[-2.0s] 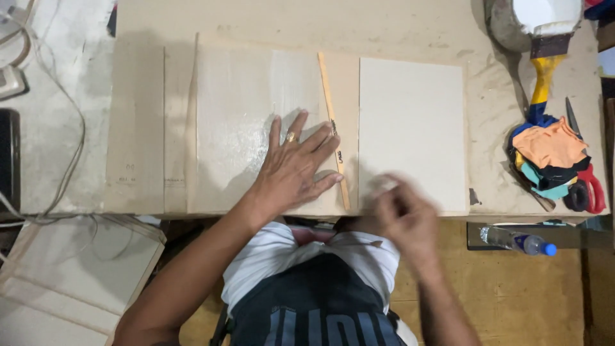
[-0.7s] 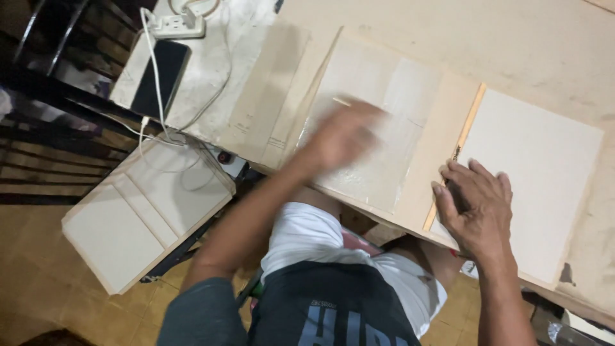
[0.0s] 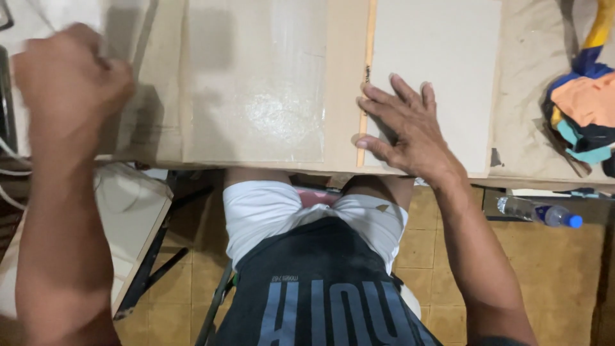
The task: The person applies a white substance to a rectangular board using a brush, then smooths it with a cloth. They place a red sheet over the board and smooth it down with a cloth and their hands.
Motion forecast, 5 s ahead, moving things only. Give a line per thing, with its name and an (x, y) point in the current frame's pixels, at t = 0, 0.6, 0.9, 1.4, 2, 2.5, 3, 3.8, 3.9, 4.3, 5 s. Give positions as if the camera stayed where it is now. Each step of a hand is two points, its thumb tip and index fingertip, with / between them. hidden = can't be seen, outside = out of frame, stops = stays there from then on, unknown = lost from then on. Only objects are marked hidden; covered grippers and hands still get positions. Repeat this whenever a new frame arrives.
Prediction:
thin wooden spacer stick with writing: (367, 77) (368, 78) (367, 79) (367, 82) (367, 83) (373, 64) (366, 76) stops
narrow gray cardboard spine strip: hidden (347, 76) (350, 73) (352, 74) (352, 75) (361, 42) (354, 60) (348, 79) stops
left hand: (105, 65)/(96, 73) (341, 97)/(334, 97) (345, 89)/(340, 86) (348, 90)/(344, 86) (348, 87)/(342, 84) (347, 81)/(341, 73) (339, 84)/(352, 53) (366, 34)/(370, 7) unknown
right hand: (359, 146)/(357, 104) (362, 133)/(364, 121) (363, 131)/(363, 121) (366, 129)/(364, 121) (366, 129)/(365, 122) (356, 141)/(367, 115) (354, 148)/(359, 120) (353, 147)/(359, 116) (354, 144)/(360, 109) (345, 154)/(351, 94) (392, 60)/(387, 67)

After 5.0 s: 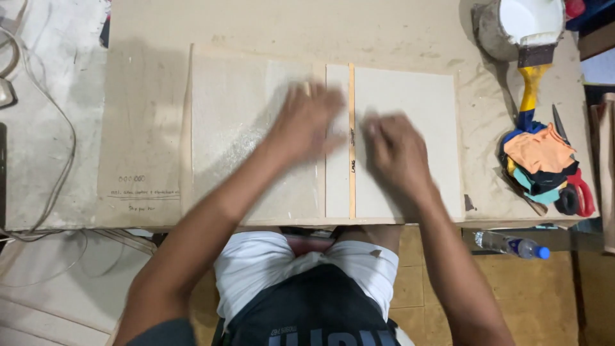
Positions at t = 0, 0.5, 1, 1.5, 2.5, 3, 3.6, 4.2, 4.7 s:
thin wooden spacer stick with writing: (352, 141) (352, 147) (353, 151) (350, 158) (416, 96) (317, 158) (324, 140) (330, 135) (329, 140)
left hand: (342, 134)/(343, 103) (333, 223)/(329, 177) (334, 225)/(334, 172) (330, 232)/(332, 166) (329, 200)/(312, 158) (327, 198)/(315, 164) (334, 186)/(322, 146) (340, 178)/(333, 139) (260, 112)/(261, 106)

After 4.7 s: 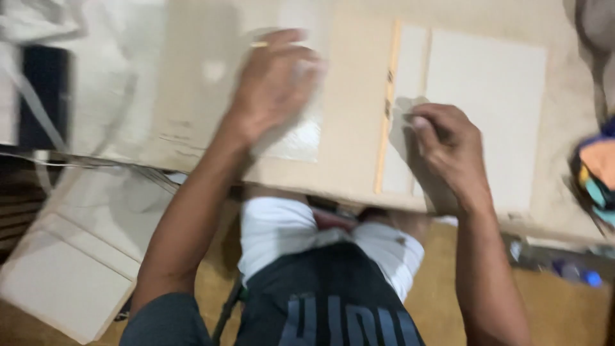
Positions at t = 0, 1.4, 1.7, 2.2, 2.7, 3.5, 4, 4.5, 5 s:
gray rectangular cover board: hidden (286, 94) (301, 98) (318, 99) (320, 102) (321, 102) (321, 103) (322, 103) (324, 94)
left hand: (316, 69)/(317, 62) (223, 103)/(214, 69) (261, 105)/(235, 75) (289, 120)/(250, 78) (290, 117)/(252, 76) (292, 118)/(254, 77) stops
right hand: (419, 121)/(412, 116) (390, 142)/(388, 134) (374, 165)/(379, 154) (374, 164)/(379, 159) (375, 165)/(379, 159) (375, 165)/(380, 159) (376, 165)/(380, 159) (376, 164)/(380, 160) (388, 128)/(389, 109)

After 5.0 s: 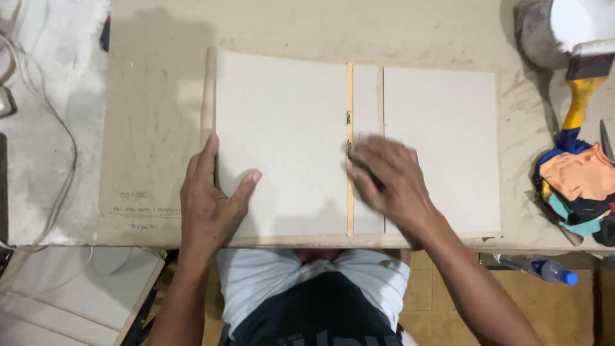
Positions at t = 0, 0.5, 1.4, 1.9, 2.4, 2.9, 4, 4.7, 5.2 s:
thin wooden spacer stick with writing: (350, 149) (350, 149) (350, 149) (350, 149) (350, 149) (352, 147) (350, 174) (364, 32) (364, 32)
narrow gray cardboard spine strip: (368, 146) (368, 146) (368, 146) (368, 146) (368, 146) (368, 146) (368, 146) (364, 222) (366, 215)
gray rectangular cover board: (442, 151) (442, 151) (442, 151) (442, 151) (442, 151) (442, 151) (442, 151) (428, 221) (434, 216)
gray rectangular cover board: (283, 146) (282, 148) (280, 151) (280, 151) (280, 151) (280, 151) (280, 151) (279, 206) (281, 203)
red cover sheet with tan backing: (356, 149) (356, 149) (356, 149) (356, 149) (356, 149) (356, 149) (356, 149) (347, 217) (349, 209)
left hand: (255, 174)/(210, 134) (257, 175)/(211, 138) (256, 177)/(225, 150) (231, 226)/(218, 177) (230, 243)/(228, 176) (306, 165)/(307, 147) (339, 95)/(336, 73) (323, 221)/(330, 181) (199, 285)/(220, 257)
right hand: (352, 172)/(350, 153) (338, 119)/(338, 95) (343, 224)/(341, 166) (336, 218)/(336, 161) (221, 106)/(224, 70) (368, 69)/(357, 62) (343, 289)/(325, 229) (459, 83)/(444, 49) (479, 284)/(469, 262)

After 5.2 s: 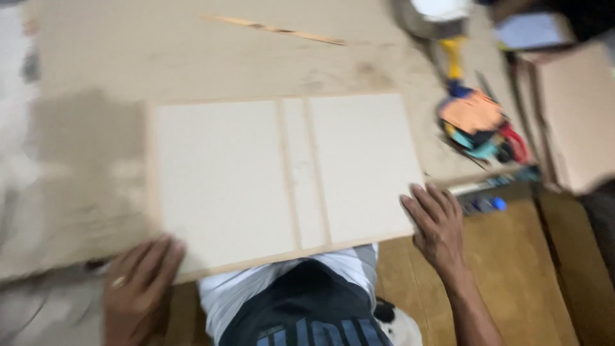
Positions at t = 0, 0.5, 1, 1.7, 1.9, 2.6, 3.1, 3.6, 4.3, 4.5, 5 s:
red cover sheet with tan backing: (290, 175) (279, 144) (266, 143) (262, 140) stops
multicolored cloth pad: (473, 120) (473, 120) (473, 120) (522, 104) (448, 142) (399, 225) (379, 138) (273, 54) (302, 60) (286, 164) (247, 182)
left hand: (162, 278)/(180, 248) outside/(7, 88) (181, 121)/(166, 109) (308, 172)/(307, 154) (423, 193)/(409, 138) (411, 193)/(370, 214) (250, 182)/(232, 157) (228, 168)/(213, 147) (225, 170)/(212, 149) (216, 164)/(205, 146) (176, 187)/(154, 167)
right hand: (419, 216)/(405, 199) (493, 24)/(491, 58) (438, 112)/(449, 88) (523, 123)/(524, 123) (476, 167)/(472, 160) (411, 220)/(396, 207) (364, 159)/(374, 133) (252, 40)/(276, 61) (287, 53)/(303, 73) (277, 162)/(285, 145) (238, 182)/(244, 173)

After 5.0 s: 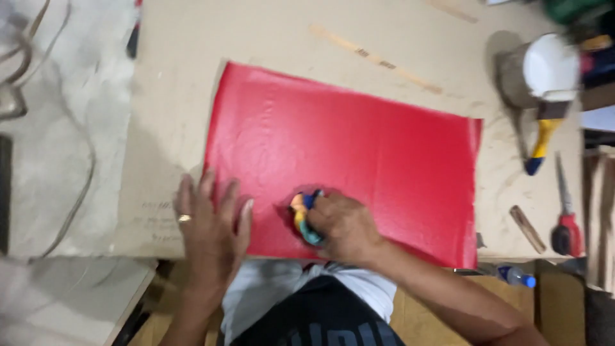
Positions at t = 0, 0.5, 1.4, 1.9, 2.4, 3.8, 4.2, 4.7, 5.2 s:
multicolored cloth pad: (311, 215) (266, 178) (233, 68) (229, 66) (353, 239) (362, 240) (362, 238) (384, 193) (454, 123)
left hand: (249, 209)/(237, 186) (206, 241)/(198, 249) (202, 242)/(179, 254) (195, 249)/(176, 258) (195, 252)/(180, 249) (328, 270)/(332, 257) (332, 267)/(334, 257) (327, 266)/(329, 254) (328, 272)/(332, 254)
right hand: (305, 214)/(312, 206) (253, 165)/(273, 178) (213, 72)/(238, 89) (218, 93)/(238, 96) (334, 259)/(344, 251) (359, 253)/(368, 231) (350, 257)/(369, 226) (382, 199)/(387, 195) (433, 126)/(433, 141)

